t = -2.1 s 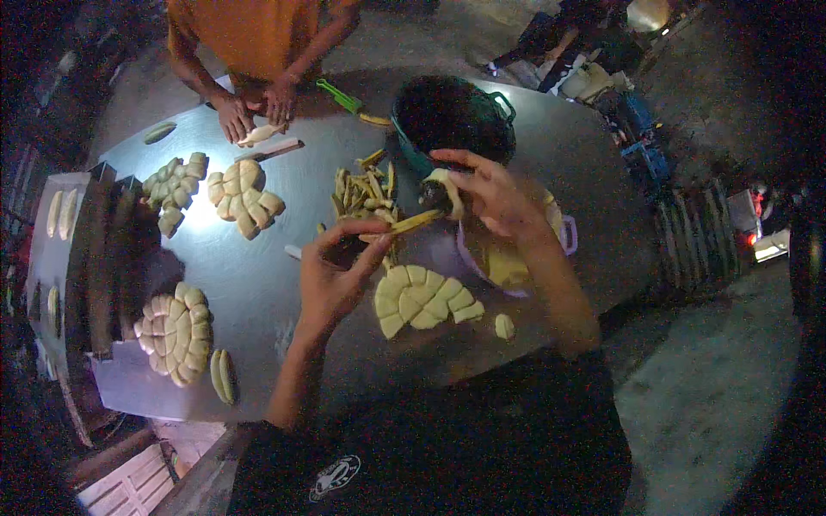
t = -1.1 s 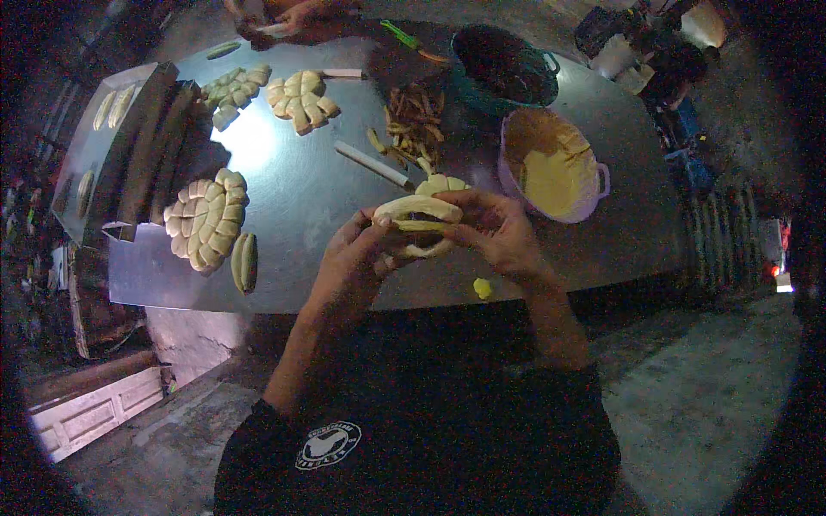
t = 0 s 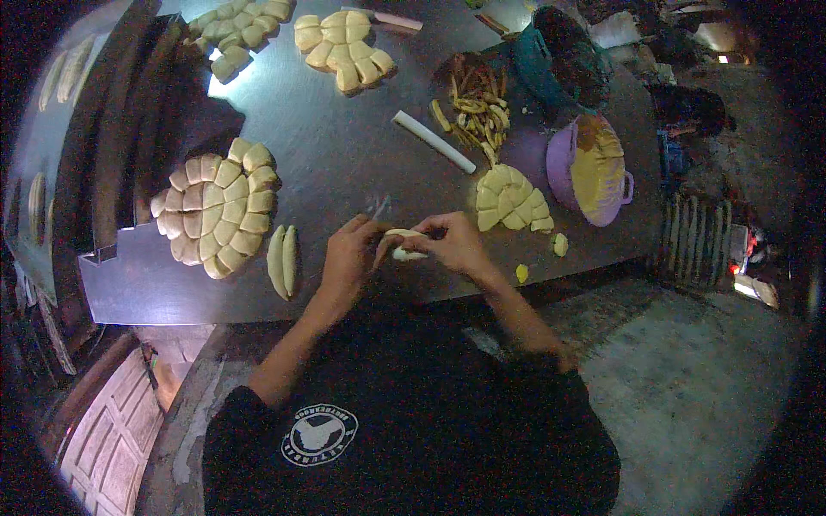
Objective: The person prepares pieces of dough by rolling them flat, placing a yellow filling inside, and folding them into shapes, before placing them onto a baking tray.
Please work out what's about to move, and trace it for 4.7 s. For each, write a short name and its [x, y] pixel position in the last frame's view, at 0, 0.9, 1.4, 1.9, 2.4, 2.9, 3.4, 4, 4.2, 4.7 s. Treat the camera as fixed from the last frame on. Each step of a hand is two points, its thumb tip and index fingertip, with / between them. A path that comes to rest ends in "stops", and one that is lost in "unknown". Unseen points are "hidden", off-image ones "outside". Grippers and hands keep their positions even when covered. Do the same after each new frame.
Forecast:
dough piece: [405, 244] [387, 230] [390, 229] stops
white rolling pin: [434, 141] [434, 141] [399, 167] [377, 208] [401, 224] [405, 186] [391, 243] [392, 223] [391, 196] [395, 227]
left hand: [395, 242]/[388, 231] [367, 222]/[325, 194] [351, 223]/[309, 210] [348, 198]/[333, 191] [372, 227]/[368, 210] [385, 181]/[377, 175] [352, 232]/[332, 205] [359, 205]/[343, 187] [356, 159]/[342, 153] [365, 207]/[351, 201]
right hand: [407, 246]/[411, 239] [399, 216]/[422, 201] [411, 180]/[418, 162] [384, 169]/[380, 135] [427, 231]/[415, 202] [431, 143]/[456, 118] [415, 207]/[426, 175] [417, 190]/[428, 160] [419, 145]/[437, 120] [418, 168]/[433, 142]

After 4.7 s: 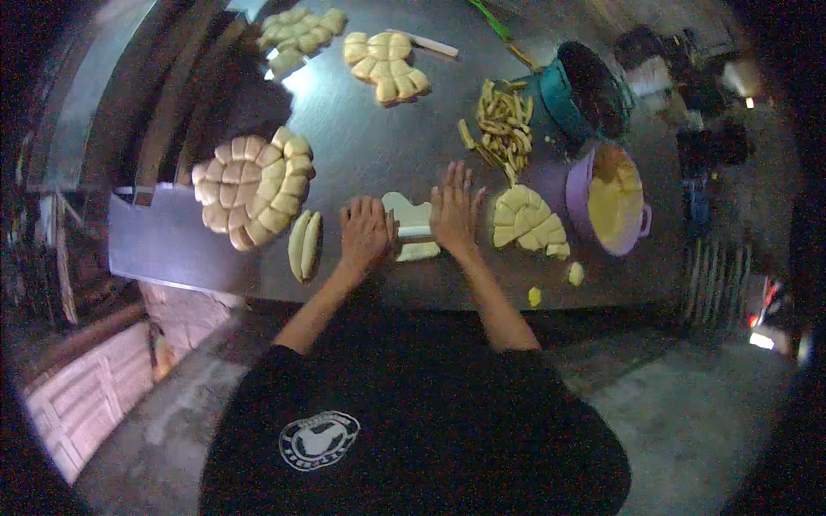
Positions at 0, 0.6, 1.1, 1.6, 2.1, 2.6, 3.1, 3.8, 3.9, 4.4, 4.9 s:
dough piece: [412, 224] [412, 224] [412, 224] [416, 227] [408, 220] [401, 203] [395, 188] [317, 248] [317, 247] [308, 250] [33, 153]
white rolling pin: [413, 232] [397, 257] [403, 197] [432, 175] [471, 158] stops
left hand: [388, 212]/[376, 205] [360, 266]/[350, 246] [367, 166]/[354, 150] [407, 253]/[404, 232] [382, 236]/[373, 222] [379, 178]/[368, 152] [385, 196]/[376, 192] [321, 276]/[295, 275] [318, 278]/[291, 274] [310, 269]/[302, 260] [175, 230]/[165, 216]
right hand: [441, 181]/[458, 159] [429, 236]/[439, 210] [427, 143]/[446, 122] [441, 187]/[448, 169] [419, 225]/[419, 214] [382, 169]/[391, 134] [402, 190]/[402, 184] [326, 218]/[319, 200] [327, 214]/[319, 198] [301, 226]/[298, 218] unknown

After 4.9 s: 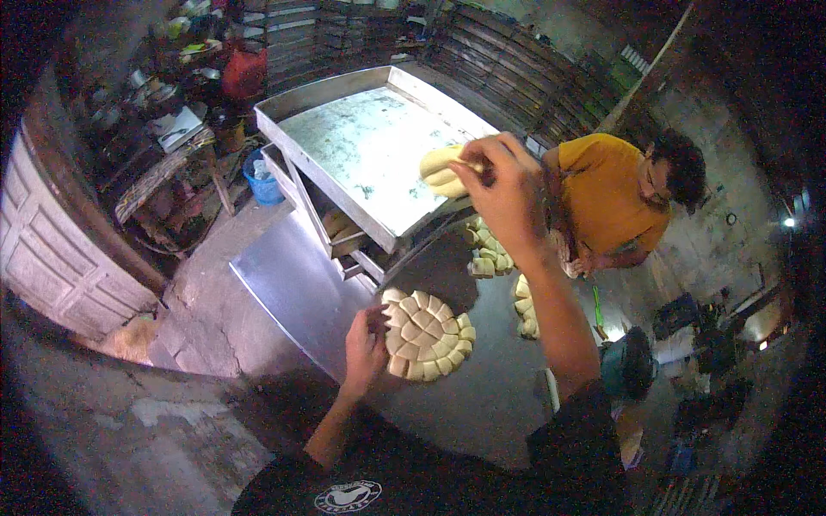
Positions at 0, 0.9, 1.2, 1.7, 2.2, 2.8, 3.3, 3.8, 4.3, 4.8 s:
dough piece: [576, 488] [576, 488] [576, 488] [576, 488] [561, 477] [608, 459] [617, 458] [630, 374] [624, 384] [637, 453]
yellow banana strip: hidden hidden hidden hidden hidden hidden hidden hidden [583, 408] [627, 452]
left hand: [382, 324]/[382, 307] [491, 431]/[488, 428] [497, 443]/[496, 438] [474, 439]/[493, 422] [532, 432]/[542, 426] [600, 461]/[598, 447] [592, 458]/[600, 442] [574, 372]/[577, 364] [578, 411]/[578, 404] [621, 449]/[620, 439]
right hand: [458, 169]/[470, 155] [543, 484]/[554, 487] [519, 455]/[528, 447] [520, 463]/[525, 454] [567, 478]/[569, 477] [591, 462]/[597, 449] [624, 461]/[625, 435] [626, 374]/[627, 365] [632, 367]/[617, 370] [640, 448]/[637, 432]

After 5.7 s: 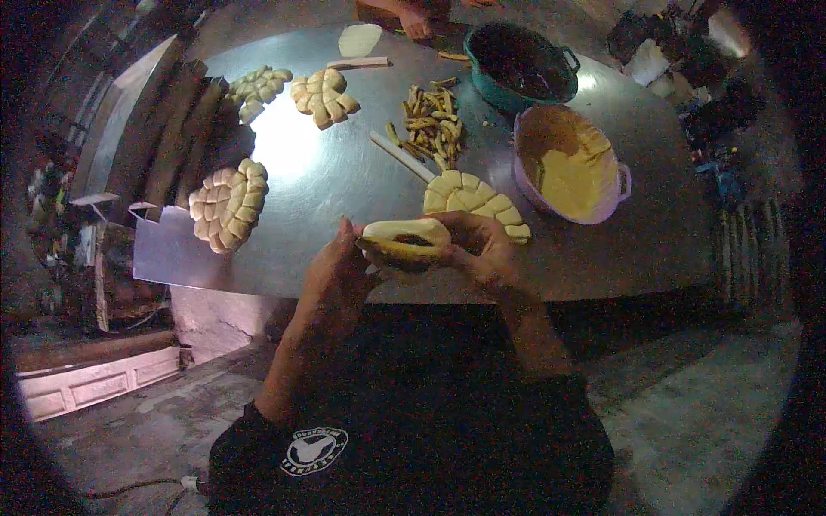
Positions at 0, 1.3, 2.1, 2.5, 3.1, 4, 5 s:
white rolling pin: [403, 156] [403, 156] [403, 156] [403, 156] [403, 156] [374, 181] [335, 230]
dough piece: [405, 239] [332, 222] [327, 235] [315, 226] [329, 231] stops
left hand: [352, 229]/[377, 233] [357, 240]/[366, 218] [339, 251]/[337, 232] [322, 235]/[323, 227] [336, 228]/[310, 202] [307, 226]/[281, 215] [321, 232]/[322, 221]
right hand: [435, 248]/[424, 219] [376, 250]/[379, 211] [361, 251]/[355, 219] [339, 233]/[348, 228] [349, 231]/[373, 216] [387, 190]/[394, 175] [351, 243]/[350, 222]

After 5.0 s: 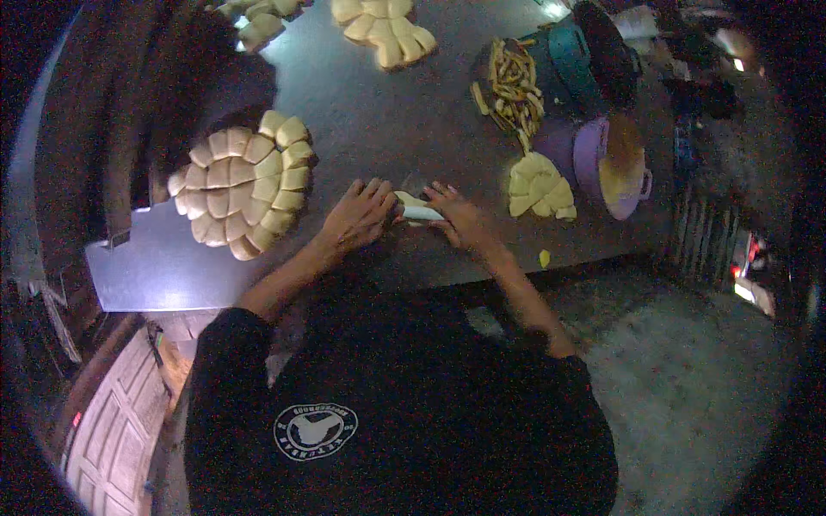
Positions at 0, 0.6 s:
left hand: [389, 210]/[388, 194] [373, 181]/[358, 160]
right hand: [430, 223]/[420, 194] [429, 147]/[452, 116]

